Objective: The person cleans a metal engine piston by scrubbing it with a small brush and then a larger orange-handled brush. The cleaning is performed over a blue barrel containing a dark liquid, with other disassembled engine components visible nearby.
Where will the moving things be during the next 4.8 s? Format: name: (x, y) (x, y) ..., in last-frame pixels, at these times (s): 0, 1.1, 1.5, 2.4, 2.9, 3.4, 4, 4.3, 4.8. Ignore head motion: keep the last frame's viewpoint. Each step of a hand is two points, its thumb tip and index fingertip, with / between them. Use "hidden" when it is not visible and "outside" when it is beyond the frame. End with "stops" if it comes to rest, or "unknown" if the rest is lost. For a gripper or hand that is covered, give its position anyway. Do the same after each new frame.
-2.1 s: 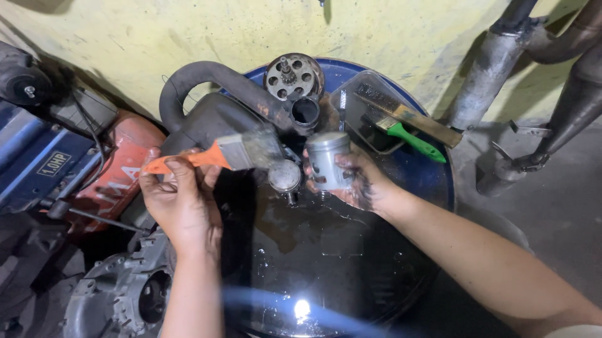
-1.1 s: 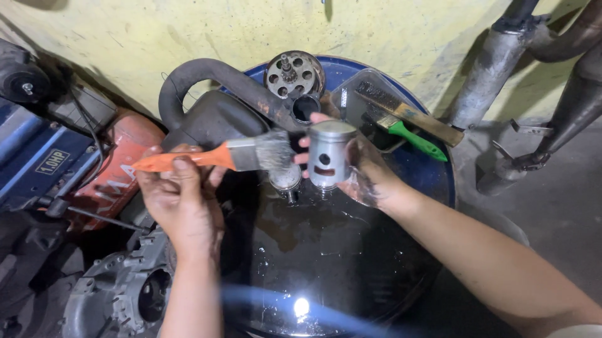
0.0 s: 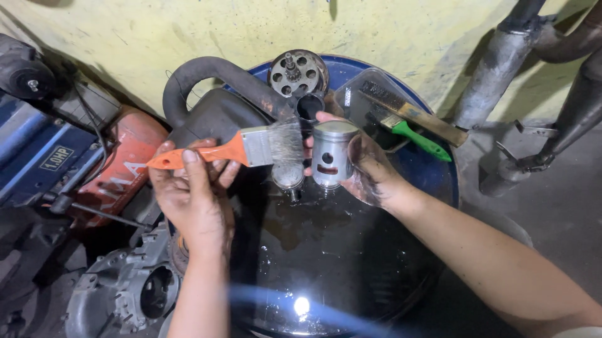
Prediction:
orange-handled paintbrush: (231, 151) (250, 158) (240, 160) (248, 168) (257, 175) (250, 187) (246, 194) (246, 190) (236, 184)
metal engine piston: (333, 152) (333, 155) (337, 157) (333, 176) (333, 166) (333, 155) (321, 160) (326, 166) (319, 171)
left hand: (185, 154)/(168, 149) (210, 153)/(191, 149) (202, 152)/(177, 144) (215, 163)/(184, 154) (241, 174)/(214, 163) (243, 193)/(219, 189) (235, 203)/(218, 195) (233, 201)/(217, 186) (209, 200)/(185, 196)
right hand: (352, 140)/(315, 116) (347, 145)/(317, 119) (318, 192)/(319, 141) (313, 199)/(322, 147) (324, 194)/(331, 141) (351, 135)/(315, 138) (331, 147)/(310, 132) (340, 157)/(317, 141) (332, 157)/(312, 131)

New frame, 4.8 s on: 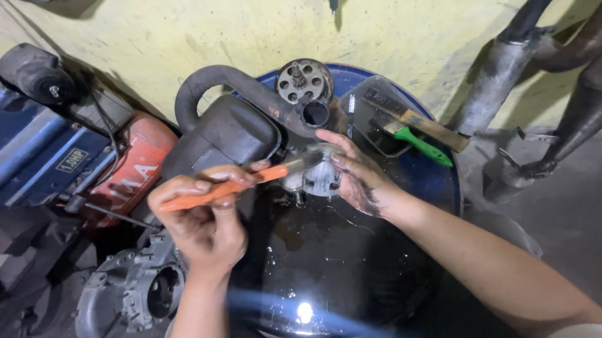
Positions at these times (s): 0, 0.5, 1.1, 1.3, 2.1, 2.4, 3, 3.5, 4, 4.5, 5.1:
orange-handled paintbrush: (246, 181) (249, 183) (243, 175) (233, 168) (234, 176) (240, 176) (239, 173) (337, 131) (404, 113) (386, 112) (247, 160)
metal engine piston: (324, 172) (322, 159) (331, 171) (324, 166) (313, 169) (314, 168) (315, 168) (322, 179) (326, 183) (317, 186) (321, 175)
left hand: (221, 195)/(199, 192) (230, 187)/(214, 176) (209, 175)/(190, 167) (201, 169)/(181, 156) (213, 180)/(191, 169) (226, 182)/(202, 170) (217, 173)/(201, 162) (325, 124)/(337, 117) (391, 130)/(407, 106) (384, 115)/(394, 98) (203, 155)/(193, 154)
right hand: (336, 158)/(317, 134) (329, 172)/(318, 121) (316, 195)/(311, 155) (307, 197)/(305, 151) (309, 205)/(312, 132) (312, 201)/(319, 128) (307, 201)/(311, 137) (298, 206)/(296, 166) (290, 221)/(291, 174) (292, 211)/(296, 168) (301, 202)/(309, 158)

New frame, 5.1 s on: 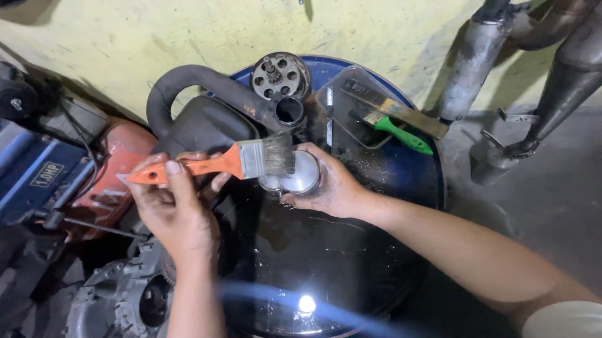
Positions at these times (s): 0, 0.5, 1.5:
orange-handled paintbrush: (220, 164) (228, 167) (233, 174)
left hand: (170, 163)/(161, 162) (204, 168)/(173, 168) (214, 173)/(180, 176)
right hand: (282, 202)/(288, 157) (291, 190)/(296, 150) (300, 159)/(299, 156)

